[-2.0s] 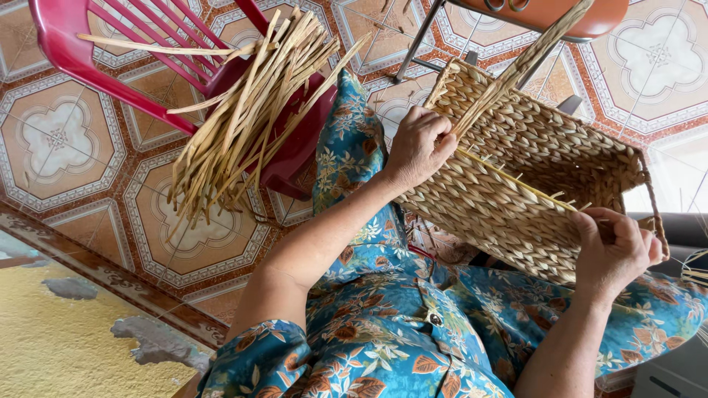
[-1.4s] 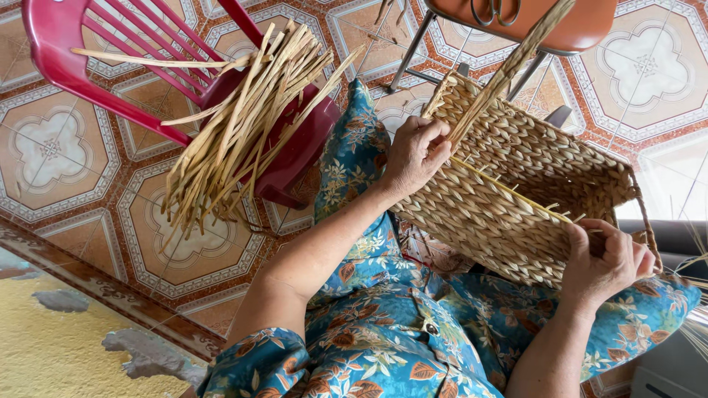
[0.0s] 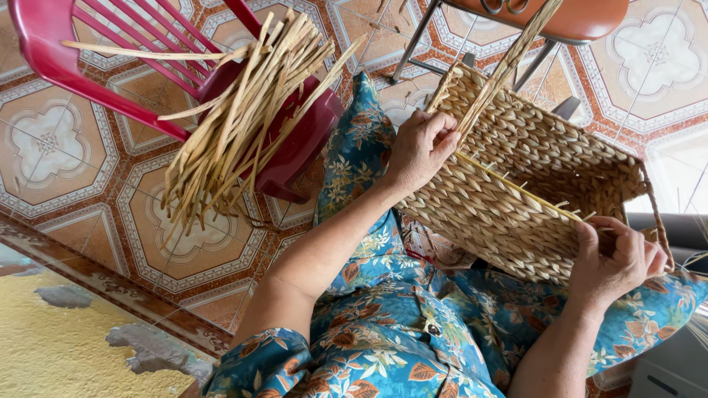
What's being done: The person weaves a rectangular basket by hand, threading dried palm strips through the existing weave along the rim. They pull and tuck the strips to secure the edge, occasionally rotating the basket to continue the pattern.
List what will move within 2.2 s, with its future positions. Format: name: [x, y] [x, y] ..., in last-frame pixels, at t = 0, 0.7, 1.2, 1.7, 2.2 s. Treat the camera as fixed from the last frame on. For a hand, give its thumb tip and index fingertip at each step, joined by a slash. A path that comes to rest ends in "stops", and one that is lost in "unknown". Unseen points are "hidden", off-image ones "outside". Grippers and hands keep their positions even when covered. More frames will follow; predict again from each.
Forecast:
rectangular woven basket: [529, 179] [534, 207] [540, 217] [530, 216] [543, 216]
long dried palm strip: [503, 66] [473, 132] [478, 154] [464, 156] [465, 159]
left hand: [459, 133]/[452, 130] [456, 152]/[453, 148] [457, 187]/[454, 166] [449, 185]/[446, 167] [447, 162]/[440, 159]

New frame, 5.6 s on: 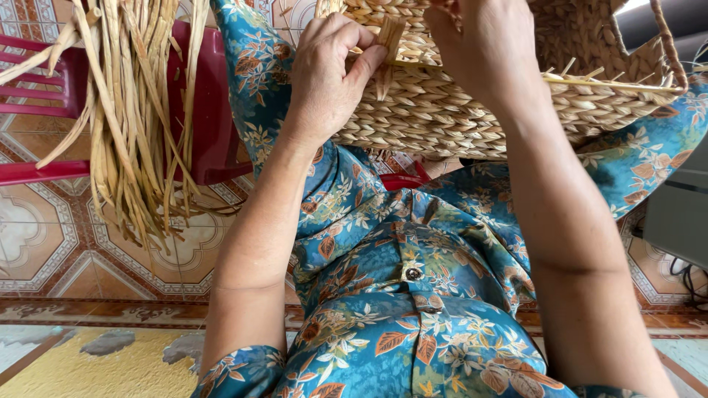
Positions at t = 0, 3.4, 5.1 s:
rectangular woven basket: [498, 64] [486, 63] [478, 62]
long dried palm strip: [387, 46] [398, 28] [406, 18]
left hand: [383, 50]/[369, 50] [382, 36]/[374, 44] [401, 44]/[388, 59]

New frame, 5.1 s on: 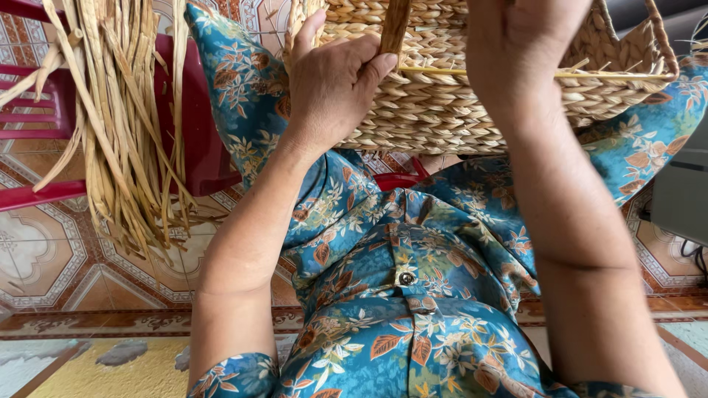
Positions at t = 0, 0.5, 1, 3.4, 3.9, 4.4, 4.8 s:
long dried palm strip: [395, 24] [398, 28] [395, 37] [409, 24] [409, 34] [407, 35] [400, 28]
left hand: [392, 52]/[380, 66] [385, 53]/[389, 55] [398, 74]/[380, 57] [403, 42]/[398, 54] [408, 68]/[390, 61] [397, 65]/[387, 54] [391, 42]/[378, 49]

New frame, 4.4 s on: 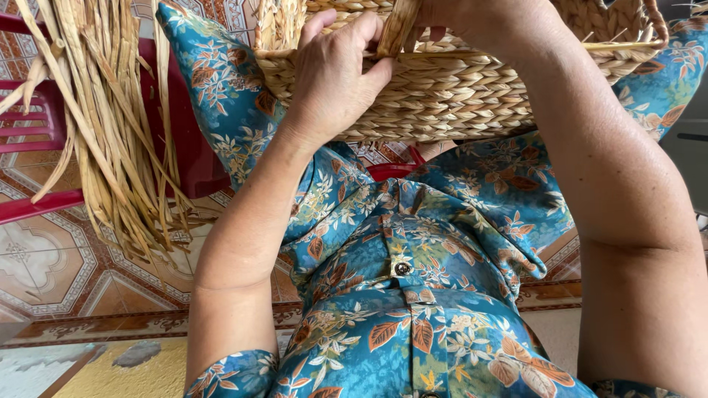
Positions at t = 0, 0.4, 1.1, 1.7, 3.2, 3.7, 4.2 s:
long dried palm strip: [398, 27] [391, 20] [398, 30] [411, 61] [406, 28] [402, 32] [402, 21]
left hand: [390, 58]/[379, 48] [382, 36]/[370, 43] [387, 46]/[369, 51] [393, 40]/[376, 55] [415, 56]/[399, 46] [404, 58]/[394, 42] [398, 32]/[383, 37]
right hand: [407, 13]/[410, 6] [404, 12]/[405, 14] [432, 38]/[428, 18] [433, 90]/[439, 91] [425, 20]/[418, 6] [423, 16]/[419, 9] [419, 22]/[422, 10]

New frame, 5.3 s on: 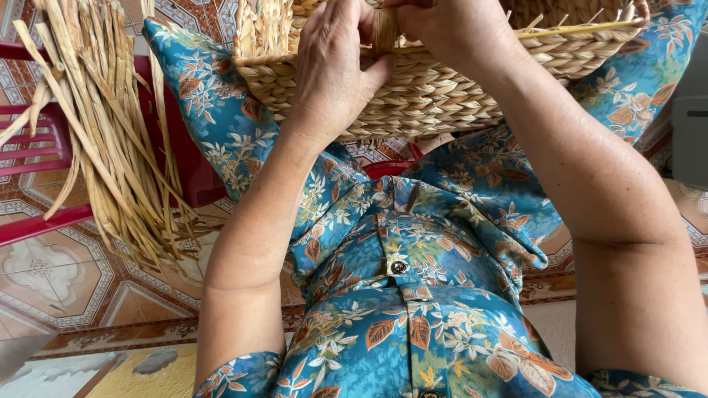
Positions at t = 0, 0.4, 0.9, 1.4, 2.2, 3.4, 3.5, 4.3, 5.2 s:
long dried palm strip: [384, 30] [389, 28] [388, 26] [396, 38] [401, 55] [406, 16] [405, 30] [399, 42] [405, 45]
left hand: [390, 55]/[373, 13] [386, 39]/[369, 43] [388, 36]/[372, 43] [390, 37]/[371, 50] [394, 36]/[376, 46] [398, 30]/[398, 38] [397, 32]/[399, 41] [408, 59]/[390, 46] [401, 35]/[391, 49]
right hand: [393, 11]/[388, 1] [396, 29]/[401, 15] [412, 42]/[412, 36] [418, 64]/[426, 61] [417, 87]/[423, 64] outside [442, 14]/[408, 8] [411, 36]/[408, 24] [417, 43]/[412, 39]

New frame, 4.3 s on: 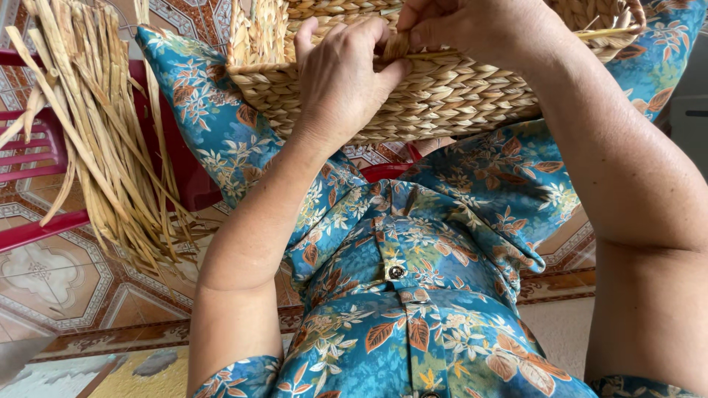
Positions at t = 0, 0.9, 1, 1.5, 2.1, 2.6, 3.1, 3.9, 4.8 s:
rectangular woven basket: [431, 52] [432, 51] [433, 52] [431, 52] [431, 49] [429, 51] [429, 51] [430, 45] [420, 15]
long dried palm strip: [396, 45] [402, 48] [404, 48] [407, 53] [410, 54] [406, 57] [407, 64] [408, 52] [398, 45]
left hand: [405, 62]/[387, 49] [398, 39]/[388, 52] [400, 37]/[388, 53] [402, 42]/[391, 51] [401, 39]/[393, 51] [402, 44]/[401, 53] [404, 43]/[394, 49] [391, 63]/[399, 49] [394, 55]/[390, 42]
right hand: [408, 39]/[405, 27] [413, 46]/[408, 41] [415, 48]/[409, 41] [422, 79]/[436, 78] [437, 69]/[445, 69] [423, 74]/[428, 68] [416, 74]/[427, 73] [417, 51]/[428, 50] [404, 43]/[425, 40]

